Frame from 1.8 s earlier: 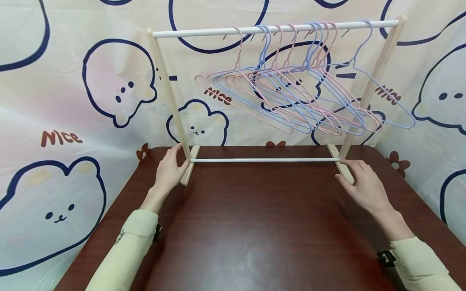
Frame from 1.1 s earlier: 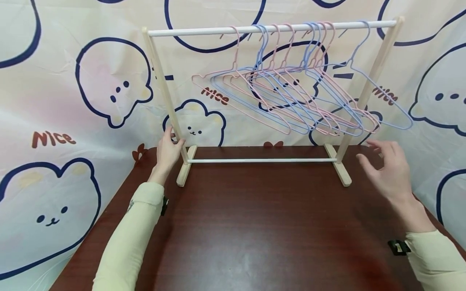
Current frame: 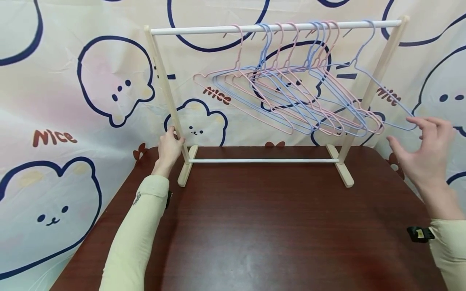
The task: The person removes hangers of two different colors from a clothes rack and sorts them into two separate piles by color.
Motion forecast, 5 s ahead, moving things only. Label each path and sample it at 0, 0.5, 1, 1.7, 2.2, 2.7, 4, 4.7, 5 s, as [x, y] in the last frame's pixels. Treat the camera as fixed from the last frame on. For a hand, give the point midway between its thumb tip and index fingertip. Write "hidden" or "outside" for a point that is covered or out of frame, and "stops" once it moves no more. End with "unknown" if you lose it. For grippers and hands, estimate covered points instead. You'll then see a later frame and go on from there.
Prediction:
blue wire hanger: [360, 87] [362, 88] [360, 89] [365, 86] [380, 84] [378, 94] [347, 142] [321, 177] [313, 183]
right hand: [397, 126] [394, 116] [387, 115] [393, 113] [406, 112] [406, 126] [377, 170] [360, 195] [355, 202]

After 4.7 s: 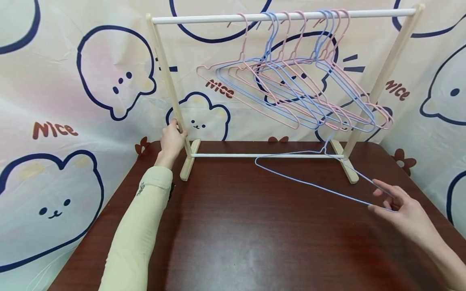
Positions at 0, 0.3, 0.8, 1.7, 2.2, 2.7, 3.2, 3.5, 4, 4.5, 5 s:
blue wire hanger: [326, 173] [319, 180] [314, 189] [312, 194] stops
right hand: [366, 192] [361, 199] [357, 207] [352, 214] [355, 207] [360, 176] [374, 144] [379, 129] [376, 119] stops

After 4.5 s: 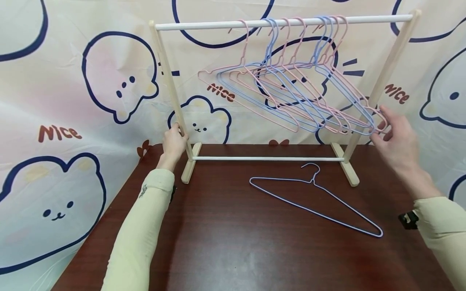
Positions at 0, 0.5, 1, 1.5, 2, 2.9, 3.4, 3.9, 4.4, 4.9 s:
pink wire hanger: [340, 86] [341, 87] [358, 84] [380, 88] [394, 80] [391, 105] [406, 106] [402, 113] [375, 132] [369, 141]
right hand: [372, 119] [375, 119] [385, 120] [404, 130] [418, 124] [415, 152] [427, 153] [428, 160] [406, 175] [404, 187]

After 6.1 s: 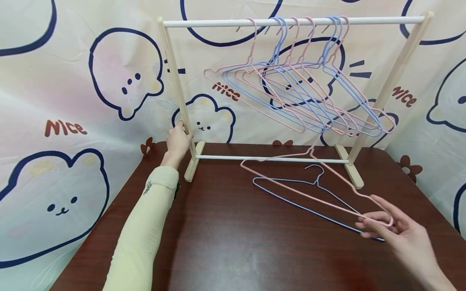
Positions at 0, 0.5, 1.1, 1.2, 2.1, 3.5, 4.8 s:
pink wire hanger: [315, 177] [259, 195] [238, 197] [236, 197] [233, 202] stops
right hand: [365, 206] [309, 211] [281, 212] [280, 212] [281, 211] [354, 142] [390, 124]

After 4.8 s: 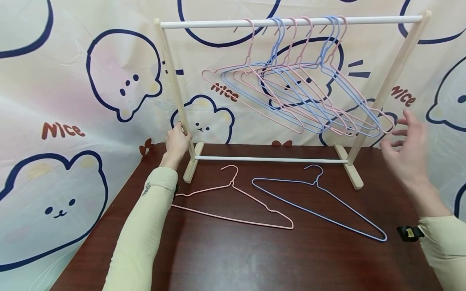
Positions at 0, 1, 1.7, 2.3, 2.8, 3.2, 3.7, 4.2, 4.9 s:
pink wire hanger: [339, 87] [338, 88] [347, 84] [360, 88] [358, 105] [339, 122] [322, 139] [286, 157] [250, 180]
right hand: [389, 123] [369, 118] [382, 117] [391, 127] [387, 145] [372, 157] [353, 171] [327, 184] [293, 200]

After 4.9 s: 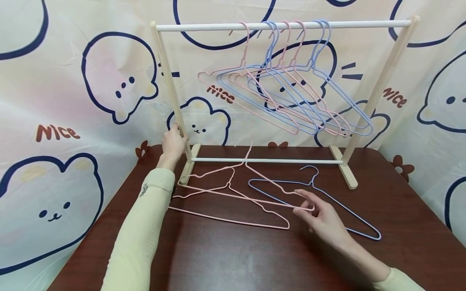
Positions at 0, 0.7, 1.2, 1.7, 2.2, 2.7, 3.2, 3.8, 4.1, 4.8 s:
pink wire hanger: [246, 180] [231, 195] [229, 200] stops
right hand: [289, 200] [268, 208] [268, 212] [274, 216] [286, 201] [310, 180] [329, 166] [357, 149] [363, 137] [351, 119]

